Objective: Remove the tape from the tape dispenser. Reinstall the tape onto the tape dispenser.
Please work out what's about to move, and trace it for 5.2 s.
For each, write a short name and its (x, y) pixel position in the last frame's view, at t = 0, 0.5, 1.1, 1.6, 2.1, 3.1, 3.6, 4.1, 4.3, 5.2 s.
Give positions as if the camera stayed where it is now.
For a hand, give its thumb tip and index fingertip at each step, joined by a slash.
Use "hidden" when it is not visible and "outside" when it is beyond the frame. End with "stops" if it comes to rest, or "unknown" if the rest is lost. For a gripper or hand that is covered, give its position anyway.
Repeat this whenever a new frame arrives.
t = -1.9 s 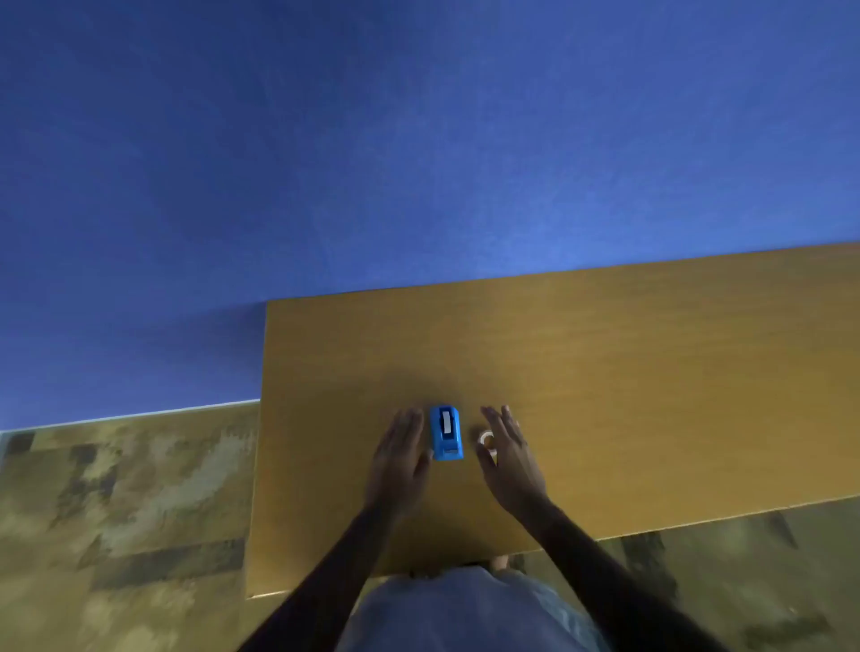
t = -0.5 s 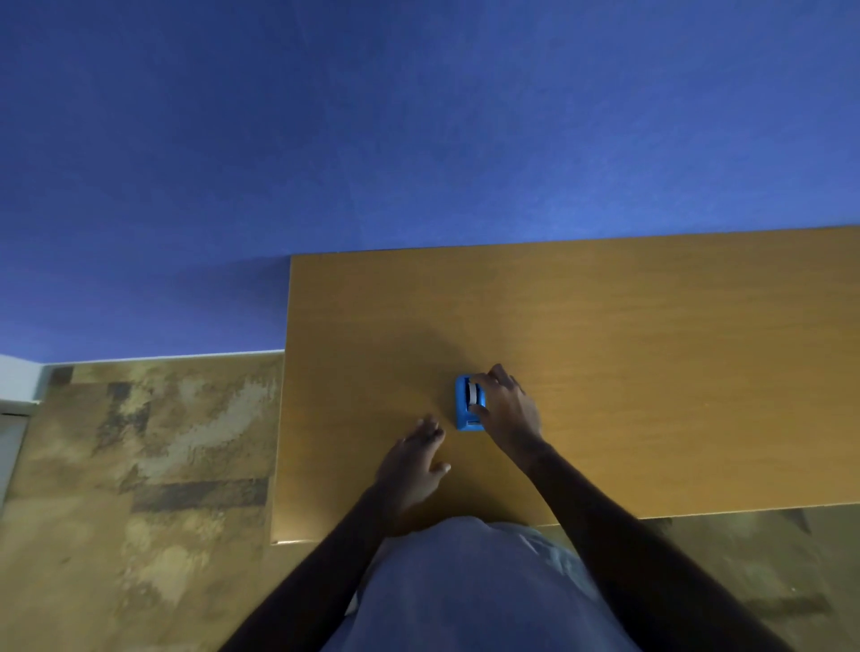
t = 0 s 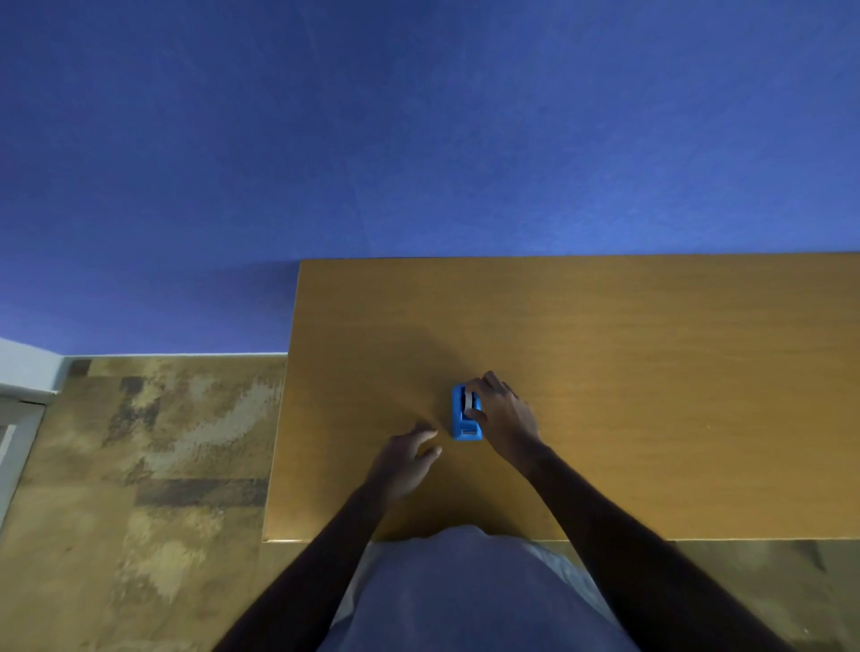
thin white tape roll: (469, 401) (469, 398) (474, 415) (497, 407) (527, 418) (553, 447) (546, 443) (526, 430) (512, 412) (524, 394)
black dispenser spindle: (468, 402) (468, 399) (469, 415) (494, 407) (524, 418) (550, 446) (549, 442) (549, 430) (580, 425) (585, 447)
left hand: (436, 448)/(432, 427) (443, 456)/(436, 431) (459, 425)/(458, 402) (490, 418)/(487, 395) (509, 428)/(510, 407) (537, 463)/(542, 446) unknown
right hand: (474, 415)/(471, 392) (473, 412)/(469, 383) (474, 434)/(475, 408) (493, 430)/(504, 406) (530, 440)/(531, 415) (559, 463)/(561, 441) (553, 456)/(555, 445) (548, 440)/(553, 424) (577, 432)/(580, 411) (578, 462)/(585, 444)

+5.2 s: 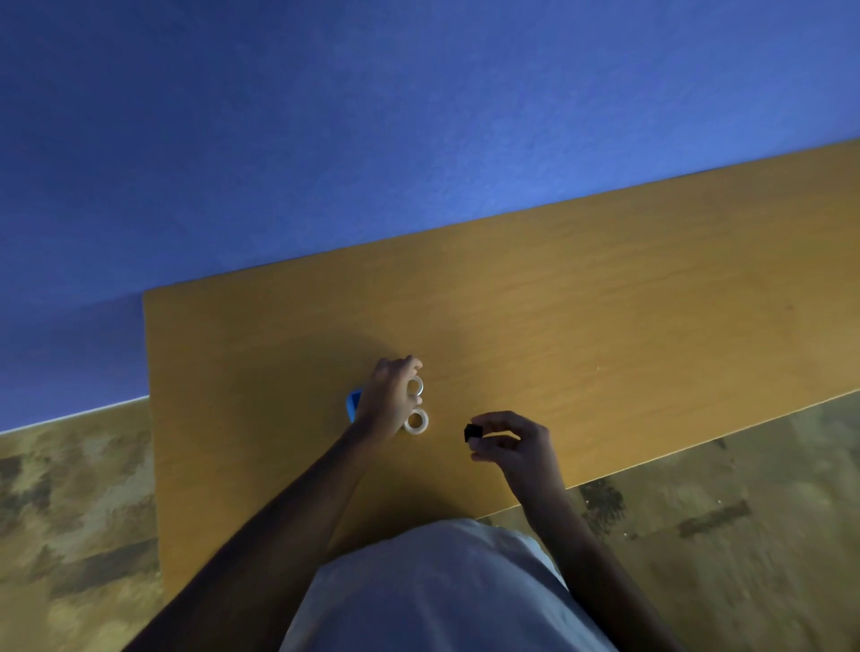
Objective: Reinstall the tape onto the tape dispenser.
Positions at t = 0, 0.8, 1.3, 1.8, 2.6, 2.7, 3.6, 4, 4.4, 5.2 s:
thicker translucent tape roll: (417, 421) (426, 420) (408, 420) (367, 445) (380, 450) (384, 452) (379, 457) (334, 472) (299, 498) (342, 435)
black dispenser spindle: (473, 432) (466, 416) (432, 416) (391, 445) (398, 446) (401, 446) (389, 456) (335, 472) (292, 497) (336, 435)
left hand: (417, 401)/(417, 367) (428, 425)/(424, 408) (418, 435)/(406, 404) (397, 461)/(372, 430) (398, 474)/(388, 432) (398, 476)/(391, 431) (367, 481)/(346, 438) (326, 498)/(308, 464) (288, 527)/(262, 495) (331, 451)/(320, 427)
right hand: (472, 446)/(473, 428) (467, 430)/(469, 411) (438, 433)/(437, 410) (398, 453)/(399, 434) (410, 456)/(398, 439) (412, 456)/(402, 437) (401, 471)/(393, 443) (352, 487)/(340, 469) (322, 512)/(316, 491) (346, 457)/(329, 418)

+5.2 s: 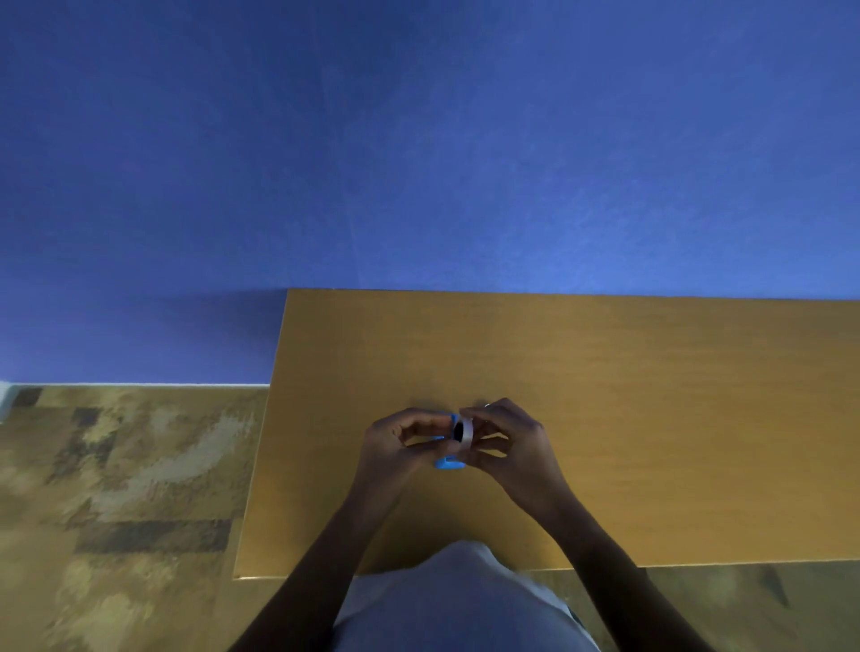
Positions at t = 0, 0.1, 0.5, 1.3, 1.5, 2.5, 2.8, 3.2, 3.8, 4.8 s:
thicker translucent tape roll: (465, 433) (471, 421) (457, 424) stops
left hand: (455, 443)/(448, 421) (446, 435)/(442, 417) (426, 432)/(432, 422) (434, 427)/(438, 419) (437, 428)/(437, 423) (437, 429)/(439, 413) (436, 443)/(440, 411) (443, 440)/(447, 416) (465, 414)/(450, 418) (450, 422)/(449, 419)
right hand: (459, 455)/(460, 415) (467, 447)/(466, 408) (459, 442)/(455, 410) (452, 442)/(453, 413) (453, 441)/(453, 413) (452, 449)/(451, 416) (449, 451)/(463, 416) (457, 436)/(457, 450) (450, 425)/(450, 447) (447, 435)/(451, 450)

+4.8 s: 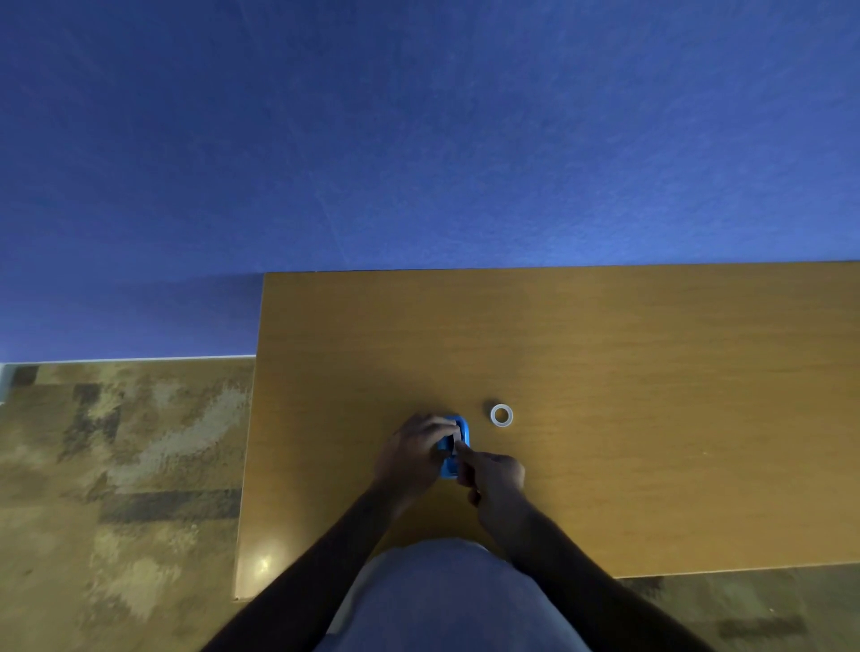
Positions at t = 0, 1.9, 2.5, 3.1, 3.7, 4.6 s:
left hand: (454, 442)/(453, 432) (448, 451)/(444, 416) (445, 451)/(447, 413) (450, 456)/(445, 414) (447, 457)/(444, 413) (467, 482)/(443, 422)
right hand: (451, 449)/(456, 469) (458, 460)/(456, 466) (460, 463)/(457, 471) (459, 478)/(454, 486) (459, 492)/(457, 497) (461, 483)/(462, 488)

